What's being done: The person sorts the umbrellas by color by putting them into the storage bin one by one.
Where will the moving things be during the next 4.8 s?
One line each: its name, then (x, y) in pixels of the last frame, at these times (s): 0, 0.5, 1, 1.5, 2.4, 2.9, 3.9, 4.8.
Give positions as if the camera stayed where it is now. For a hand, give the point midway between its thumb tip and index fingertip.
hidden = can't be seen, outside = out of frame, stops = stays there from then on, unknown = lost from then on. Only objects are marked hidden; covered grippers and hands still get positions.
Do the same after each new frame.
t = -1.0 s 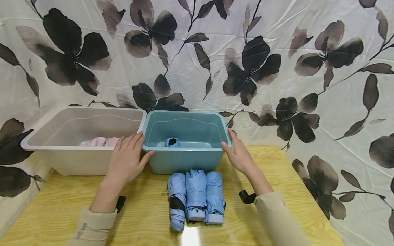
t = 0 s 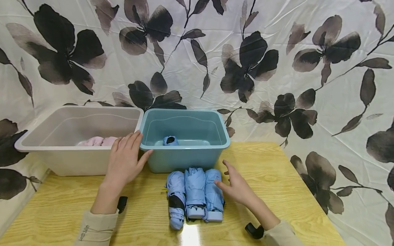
folded blue umbrella: (214, 195) (214, 195) (214, 195) (215, 194) (217, 171) (207, 140) (188, 121) (183, 133)
right hand: (213, 169) (206, 177) (205, 177) (208, 176) (213, 154) (207, 123) (183, 108) (178, 128)

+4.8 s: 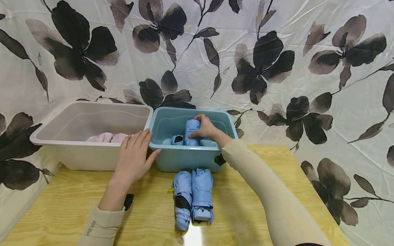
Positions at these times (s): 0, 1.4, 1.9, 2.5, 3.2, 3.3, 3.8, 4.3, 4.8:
right hand: (187, 128) (183, 139) (184, 138) (192, 128) (211, 156) (208, 163) (196, 177) stops

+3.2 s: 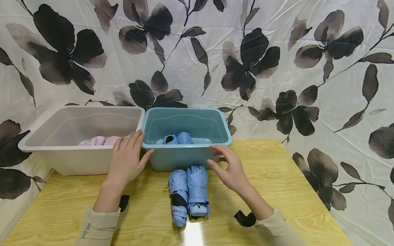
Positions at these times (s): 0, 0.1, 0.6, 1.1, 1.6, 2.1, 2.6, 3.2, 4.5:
thick folded blue umbrella: (198, 191) (198, 191) (198, 191) (197, 192) (198, 191) (200, 189) (201, 172) (207, 131) (197, 129)
right hand: (203, 154) (201, 160) (190, 175) (187, 176) (190, 176) (193, 175) (198, 160) (207, 122) (189, 120)

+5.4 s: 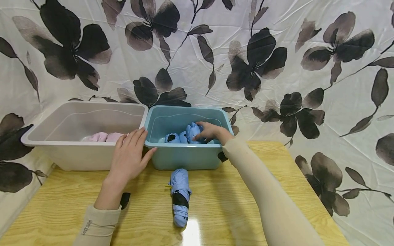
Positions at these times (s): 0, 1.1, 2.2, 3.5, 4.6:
thick folded blue umbrella: (195, 135) (201, 137) (204, 136) stops
right hand: (189, 131) (190, 131) (198, 144) (168, 179) (176, 177)

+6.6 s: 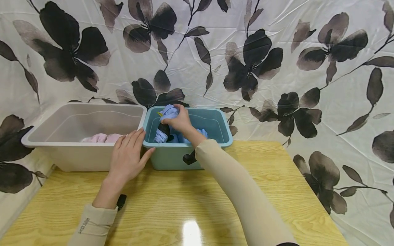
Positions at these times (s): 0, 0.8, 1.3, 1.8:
blue umbrella with black band: (165, 125) (158, 131) (159, 138) (159, 137)
right hand: (164, 112) (152, 125) (152, 135) (152, 135)

